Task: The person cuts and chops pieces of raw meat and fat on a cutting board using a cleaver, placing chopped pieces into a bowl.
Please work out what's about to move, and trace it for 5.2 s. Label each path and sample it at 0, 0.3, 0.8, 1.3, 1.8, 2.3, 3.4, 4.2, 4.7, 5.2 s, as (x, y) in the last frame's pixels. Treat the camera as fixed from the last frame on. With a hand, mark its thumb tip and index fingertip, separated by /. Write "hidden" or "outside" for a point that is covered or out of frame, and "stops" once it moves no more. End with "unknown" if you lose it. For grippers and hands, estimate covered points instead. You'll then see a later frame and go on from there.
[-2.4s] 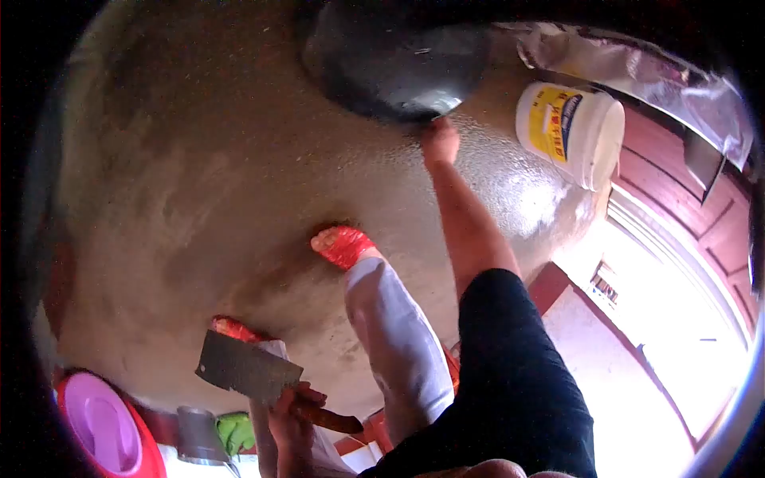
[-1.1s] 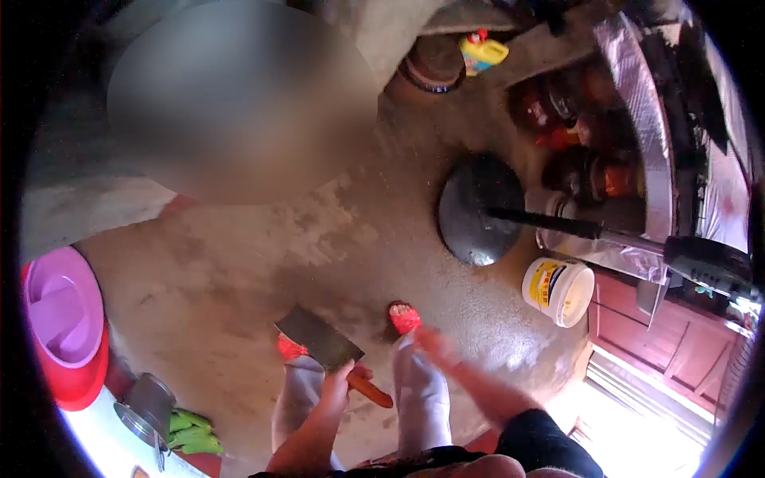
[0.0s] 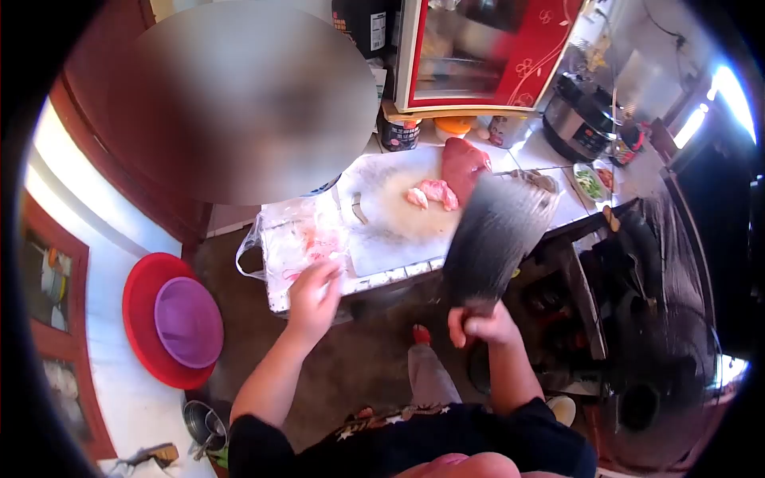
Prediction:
steel cleaver with wooden handle: (496, 243) (492, 153) (441, 181) (433, 203) (398, 179) (421, 180) (378, 166) (429, 210) (383, 183) (418, 161)
small pale piece of pork fat: (416, 197) (427, 188) (414, 195) (409, 197) (408, 198) (407, 198) (402, 203) (396, 181) (399, 180) (400, 177)
left hand: (333, 276)/(334, 263) (419, 192)/(419, 178) (407, 202)/(392, 202) (409, 203)/(404, 199) (409, 202)/(407, 202) (415, 211)/(398, 192) (406, 213)/(403, 206) (401, 212)/(399, 204) (411, 222)/(410, 211) (398, 185)/(398, 176)
right hand: (463, 327)/(458, 320) (496, 208)/(496, 206) (477, 221)/(477, 214) (466, 237)/(471, 231) (429, 207)/(433, 203) (458, 209)/(456, 201) (411, 195)/(409, 192) (469, 232)/(468, 229) (419, 209)/(421, 209) (454, 192)/(451, 187)

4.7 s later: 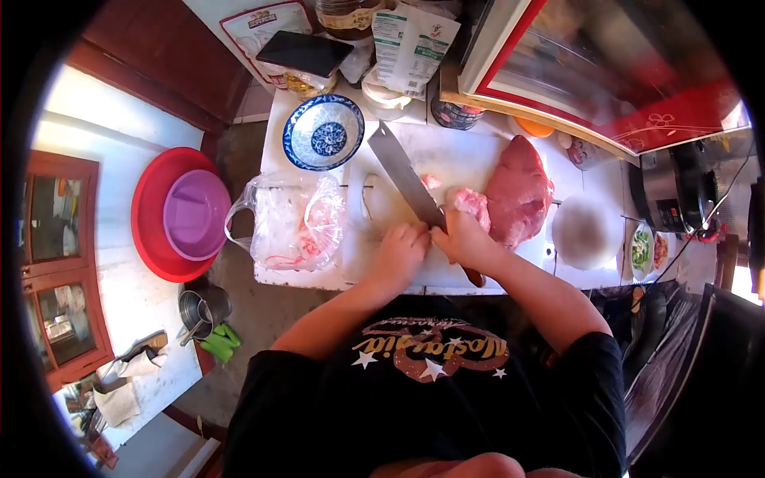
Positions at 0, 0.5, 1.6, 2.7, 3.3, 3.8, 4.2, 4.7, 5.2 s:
steel cleaver with wooden handle: (408, 179) (461, 176) (521, 214) (527, 224) (475, 242) (432, 195) (460, 201) (450, 221) (445, 178)
small pale piece of pork fat: (429, 182) (433, 177) (321, 114) (319, 141) stops
pink fatty strip of pork: (470, 206) (470, 206) (470, 206) (462, 196) (435, 217) (441, 210) (438, 217) (435, 219) (434, 231)
left hand: (422, 244)/(426, 231) (425, 188)/(430, 176) (331, 124)/(327, 115) (461, 210)/(464, 196) (441, 219)/(435, 211) (438, 220)/(442, 211) (441, 229)/(432, 204) (429, 227)/(431, 216) (433, 248)/(433, 224)
right hand: (437, 234)/(441, 230) (485, 239)/(485, 228) (512, 276)/(512, 266) (515, 287)/(517, 284) (492, 299)/(503, 292) (459, 255)/(468, 245) (483, 265)/(490, 257) (473, 274)/(480, 263) (466, 236)/(471, 231)

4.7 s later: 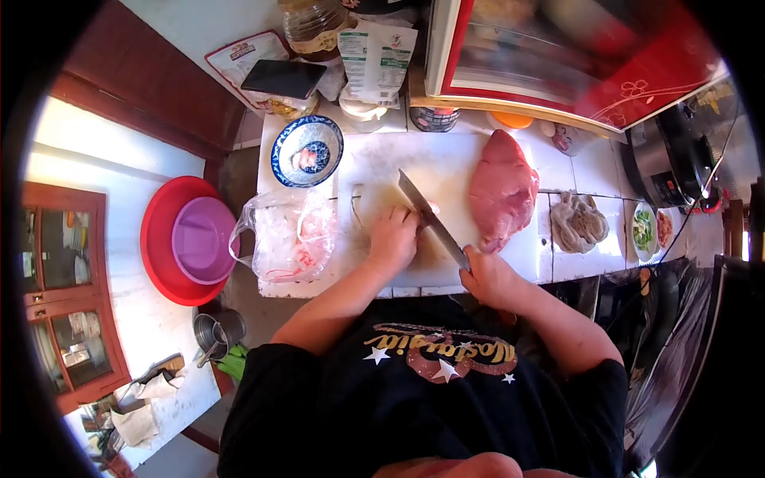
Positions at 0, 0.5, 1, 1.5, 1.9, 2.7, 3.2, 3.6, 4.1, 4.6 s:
steel cleaver with wooden handle: (434, 221) (424, 180) (455, 220) (459, 253) (423, 228) (424, 255) (397, 433) (389, 472) outside outside
pink fatty strip of pork: (422, 221) (420, 233) (419, 244) (402, 242) (398, 243) (403, 242) (403, 242) (403, 242) hidden hidden
tiny whitish meat scrap: hidden hidden hidden (414, 211) (430, 205) (427, 167) (440, 391) outside hidden hidden
left hand: (416, 229)/(417, 218) (421, 248)/(417, 226) (424, 227)/(420, 220) (416, 208)/(414, 203) (418, 207)/(415, 203) (428, 163)/(430, 160) (440, 392)/(441, 389) outside (509, 475)/(510, 473) (530, 456)/(532, 454)
right hand: (462, 270)/(468, 259) (451, 233)/(457, 229) (484, 280)/(489, 268) (501, 297)/(504, 286) (471, 258)/(470, 252) (451, 315)/(459, 310) (407, 435)/(413, 436) (370, 473)/(370, 471) outside outside

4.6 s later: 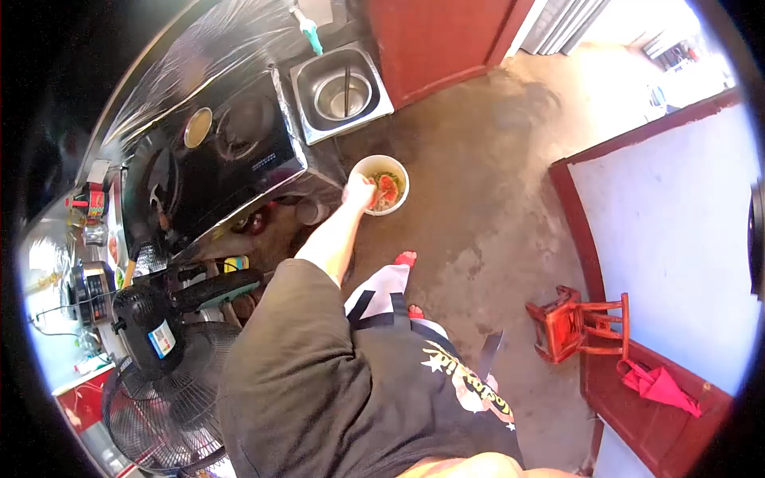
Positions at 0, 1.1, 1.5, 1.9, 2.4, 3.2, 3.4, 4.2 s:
steel cleaver with wooden handle: (489, 356) (290, 406) (200, 458) (191, 450) stops
left hand: (371, 188)/(367, 189) (231, 453)/(231, 452) (200, 452)/(199, 452) (199, 446)/(200, 446) (200, 443)/(199, 442) (200, 444)/(199, 446) (200, 442)/(201, 445) (202, 438)/(197, 437)
right hand: (481, 374)/(481, 373) (317, 415)/(321, 410) (215, 462)/(210, 456) (193, 444)/(189, 440) (187, 435)/(184, 431) (182, 439)/(180, 435) (182, 438)/(179, 434) (189, 440)/(188, 435)

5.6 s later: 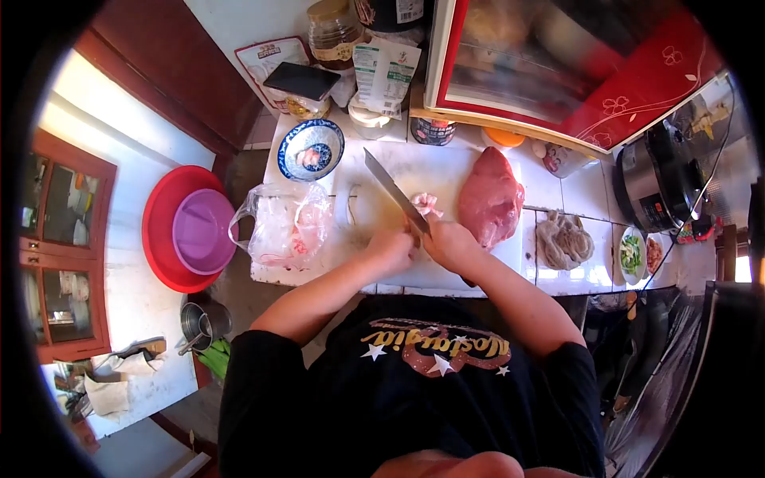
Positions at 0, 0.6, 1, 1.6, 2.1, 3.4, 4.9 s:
steel cleaver with wooden handle: (397, 194) (444, 198) (428, 231) (394, 174) (426, 182) (441, 205) (425, 184)
pink fatty strip of pork: (414, 239) (405, 229) (406, 230) (409, 223) (403, 225) (410, 212) (414, 208)
left hand: (408, 251)/(409, 244) (407, 219)/(410, 190) (406, 222)/(400, 214) (407, 223)/(405, 215) (404, 228)/(395, 212) (397, 213)/(403, 197) (413, 217)/(407, 199)
right hand: (430, 237)/(436, 228) (461, 250)/(467, 247) (451, 283)/(461, 274) (419, 217)/(427, 213) (451, 228)/(458, 218) (462, 259)/(469, 252) (451, 236)/(457, 228)

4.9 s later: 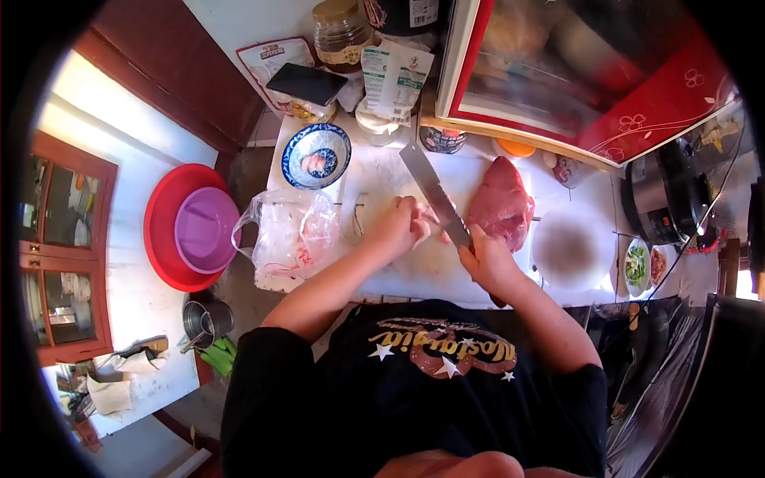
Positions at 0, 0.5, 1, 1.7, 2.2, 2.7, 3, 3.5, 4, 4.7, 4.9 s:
steel cleaver with wooden handle: (435, 197) (434, 234) (405, 180) (433, 233) (396, 172) (427, 229) (401, 207) (445, 196) (428, 226) (399, 170) (417, 190)
pink fatty strip of pork: (422, 220) (416, 232) hidden hidden (417, 233) (404, 227) (408, 227) (415, 226) (412, 226) stops
left hand: (422, 230)/(416, 210) (418, 232)/(412, 225) (425, 245)/(422, 233) (411, 229)/(409, 224) (413, 237)/(412, 230) (398, 225)/(395, 225) (409, 240)/(406, 237) (408, 220)/(408, 199) (407, 221)/(403, 218) (412, 230)/(409, 224) (402, 225)/(399, 217)
right hand: (460, 252)/(466, 243) (459, 280)/(466, 273) (434, 228)/(440, 218) (458, 283)/(464, 279) (422, 215)/(429, 210) (458, 272)/(464, 263) (437, 251)/(444, 244) (466, 249)/(467, 245) (451, 273)/(462, 266) (425, 216)/(431, 211) (444, 237)/(449, 228)

